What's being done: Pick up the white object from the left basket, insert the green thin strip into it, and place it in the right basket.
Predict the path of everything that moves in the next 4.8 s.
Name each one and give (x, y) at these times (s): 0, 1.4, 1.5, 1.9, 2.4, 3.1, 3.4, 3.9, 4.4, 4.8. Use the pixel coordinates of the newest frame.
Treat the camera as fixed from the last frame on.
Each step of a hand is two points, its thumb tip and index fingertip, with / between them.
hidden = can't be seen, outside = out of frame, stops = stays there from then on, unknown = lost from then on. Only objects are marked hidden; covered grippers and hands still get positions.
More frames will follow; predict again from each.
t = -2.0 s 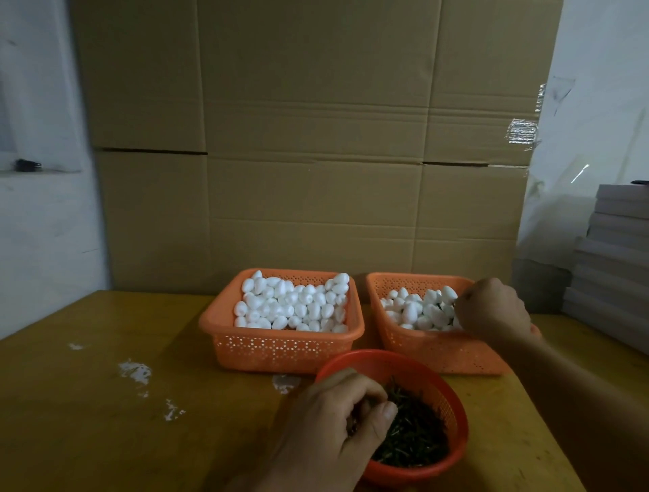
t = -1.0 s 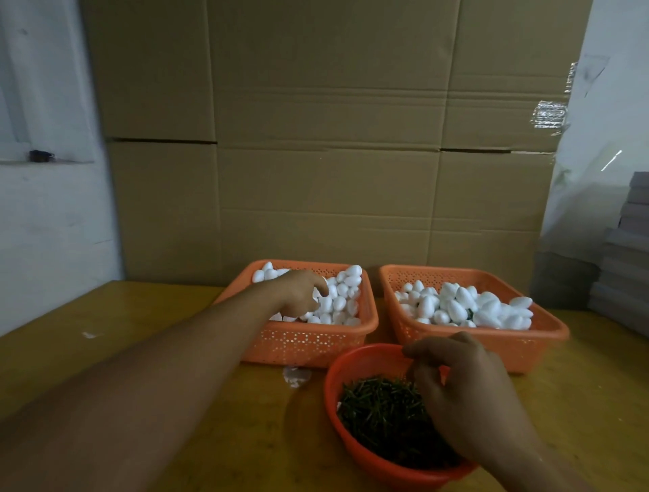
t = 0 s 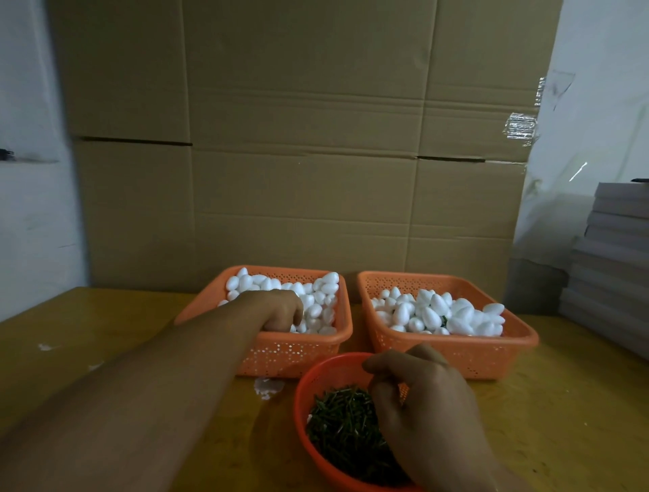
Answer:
white foam bud: hidden (334, 347) (344, 368) (351, 389) (355, 388) (319, 356) (314, 357) (321, 364) (328, 368) (328, 364)
thin green stem: hidden hidden hidden hidden hidden hidden (335, 365) (330, 374) (331, 378) hidden
left hand: (291, 333)/(301, 326) (338, 350)/(360, 324) (349, 367)/(371, 336) (363, 388)/(380, 366) (371, 401)/(374, 377) (309, 340)/(327, 354) (309, 335)/(330, 360) (318, 340)/(334, 371) (333, 351)/(338, 372) (331, 348)/(341, 373)
right hand: (377, 388)/(357, 368) (363, 402)/(354, 395) (368, 402)/(359, 407) (350, 429)/(357, 420) (362, 417)/(367, 416) (361, 368)/(347, 353) (341, 378)/(339, 382) (338, 389)/(329, 382) (335, 388)/(332, 395) (333, 381)/(332, 397)

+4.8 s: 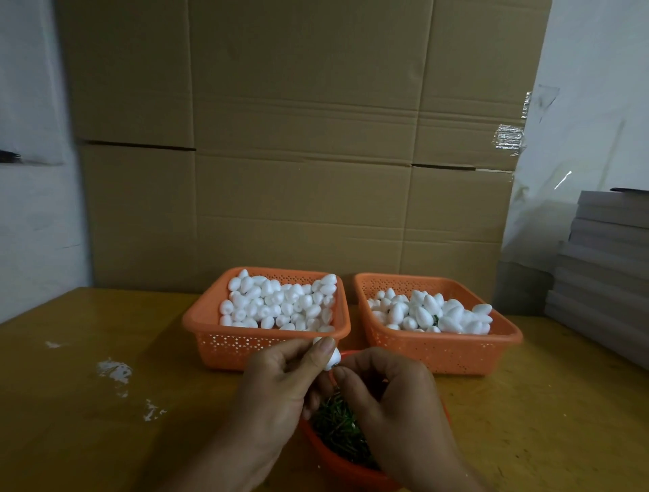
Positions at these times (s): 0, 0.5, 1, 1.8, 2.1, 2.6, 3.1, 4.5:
white foam bud: (331, 356) (324, 351) (327, 344) (447, 285) (444, 300) hidden hidden hidden
left hand: (334, 341)/(342, 365) (336, 348)/(337, 371) (343, 349)/(355, 364) (353, 369)/(350, 342) (355, 373)/(350, 349) (357, 374)/(358, 369) (302, 312)/(311, 305) (304, 331)/(301, 307)
right hand: (335, 372)/(334, 386) (330, 373)/(330, 390) (331, 367)/(329, 386) (456, 300)/(451, 308) (458, 312)/(456, 323) (467, 300)/(450, 290) (368, 376)/(351, 361) (368, 390)/(348, 378)

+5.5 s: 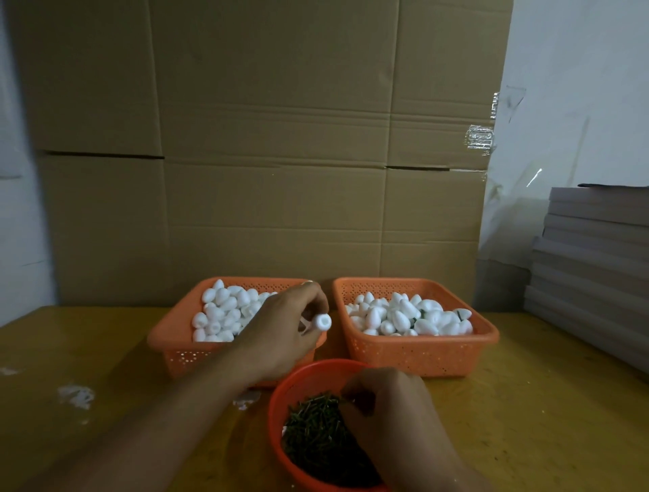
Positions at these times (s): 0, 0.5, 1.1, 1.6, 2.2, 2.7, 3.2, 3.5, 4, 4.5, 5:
white foam bud: (321, 323) (321, 382) (329, 393) (335, 397) (321, 380) (299, 366) (298, 368) (301, 373) (306, 373) (305, 366) (302, 359)
left hand: (328, 321)/(326, 319) (324, 392)/(330, 377) (337, 410)/(351, 365) (349, 407)/(351, 381) (332, 374)/(339, 380) (300, 348)/(317, 359) (301, 346)/(316, 367) (304, 351)/(316, 372) (313, 360)/(317, 365) (314, 363)/(322, 366) (318, 356)/(329, 376)
right hand: (341, 406)/(335, 391) (348, 412)/(354, 418) (342, 418)/(348, 417) (351, 428)/(357, 431) (340, 406)/(337, 409) (328, 392)/(339, 384) (323, 389)/(319, 379) (322, 389)/(316, 383) (317, 389)/(314, 390) (314, 387)/(310, 396) (314, 386)/(308, 394)

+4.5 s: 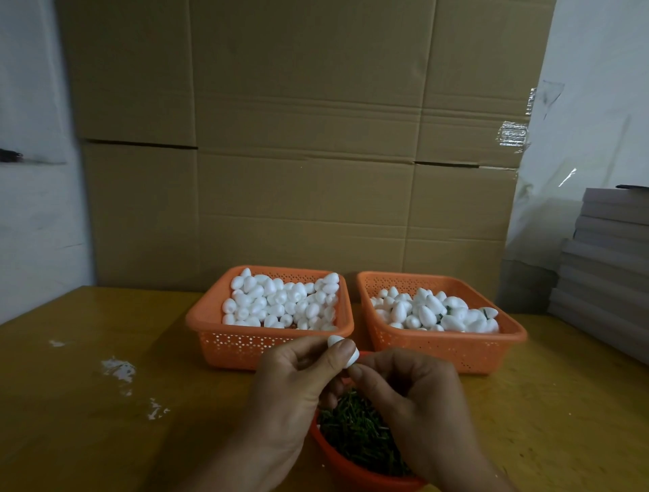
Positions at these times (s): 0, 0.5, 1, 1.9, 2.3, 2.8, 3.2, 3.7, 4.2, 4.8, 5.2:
white foam bud: (345, 351) (343, 345) (341, 344) (450, 289) (444, 297) stops
white foam bud: hidden hidden hidden hidden hidden hidden hidden hidden hidden (318, 298) (335, 342)
left hand: (353, 349)/(358, 354) (357, 343)/(366, 363) (356, 342)/(362, 363) (368, 372)/(368, 356) (369, 378)/(372, 378) (290, 303)/(311, 300) (280, 308)/(276, 310) (289, 322)/(286, 310) (283, 320)/(284, 311) (322, 307)/(324, 296) (338, 349)/(358, 330)
right hand: (351, 372)/(347, 380) (350, 372)/(345, 378) (346, 370)/(342, 380) (459, 295)/(457, 297) (467, 303)/(460, 317) (412, 331)/(394, 308) (382, 368)/(372, 341) (377, 373)/(368, 348) (376, 373)/(368, 347) (376, 372)/(368, 346) (373, 400)/(361, 387)

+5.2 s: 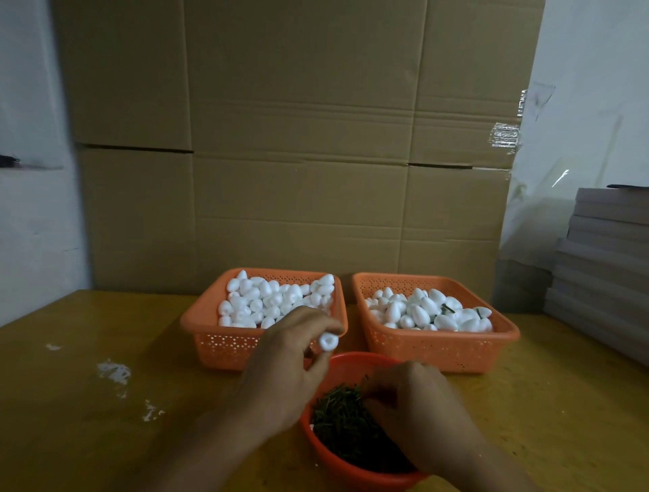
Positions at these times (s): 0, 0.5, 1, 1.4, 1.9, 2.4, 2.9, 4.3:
white foam bud: (328, 342) (344, 370) (351, 371) (353, 371) (337, 361) (326, 352) (331, 360) (338, 341)
left hand: (331, 348)/(350, 330) (349, 369)/(369, 355) (364, 386)/(365, 364) (363, 376)/(371, 355) (335, 351)/(341, 354) (324, 334)/(341, 351) (334, 342)/(340, 359) (351, 344)/(362, 343)
right hand: (366, 399)/(354, 386) (342, 417)/(351, 404) (352, 413)/(350, 397) (352, 387)/(348, 391) (347, 384)/(351, 386) (355, 365)/(358, 373) (347, 371)/(343, 367) (341, 366)/(341, 367)

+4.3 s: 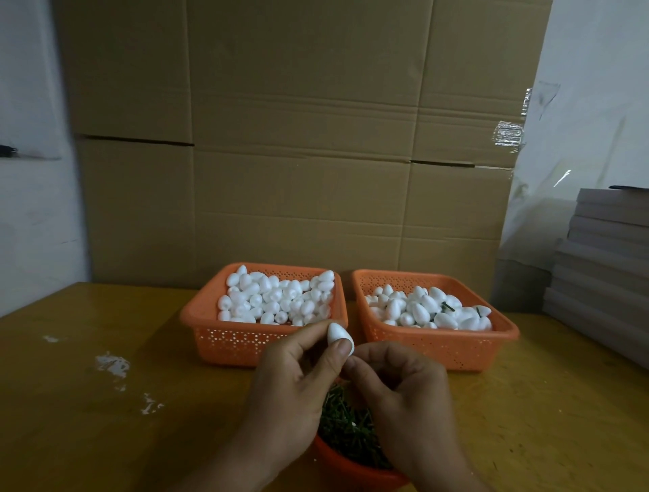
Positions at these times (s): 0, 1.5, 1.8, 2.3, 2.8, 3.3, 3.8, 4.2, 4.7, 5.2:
white foam bud: (340, 338) (440, 284) (429, 288) hidden hidden hidden hidden hidden hidden hidden
left hand: (353, 341)/(364, 340) (348, 356)/(351, 323) (344, 354)/(348, 324) (343, 352)/(345, 316) (344, 360)/(351, 345) (291, 288)/(300, 285) (309, 326)/(302, 309) (305, 330)/(300, 310) (310, 290)/(309, 289) (326, 315)/(328, 300)
right hand: (342, 363)/(342, 364) (447, 297)/(442, 295) (439, 299)/(436, 308) (447, 297)/(444, 306) (409, 307)/(400, 288) (362, 365)/(354, 349) (360, 368)/(353, 349) (357, 369)/(352, 354) (354, 371)/(350, 354) (351, 375)/(347, 357)

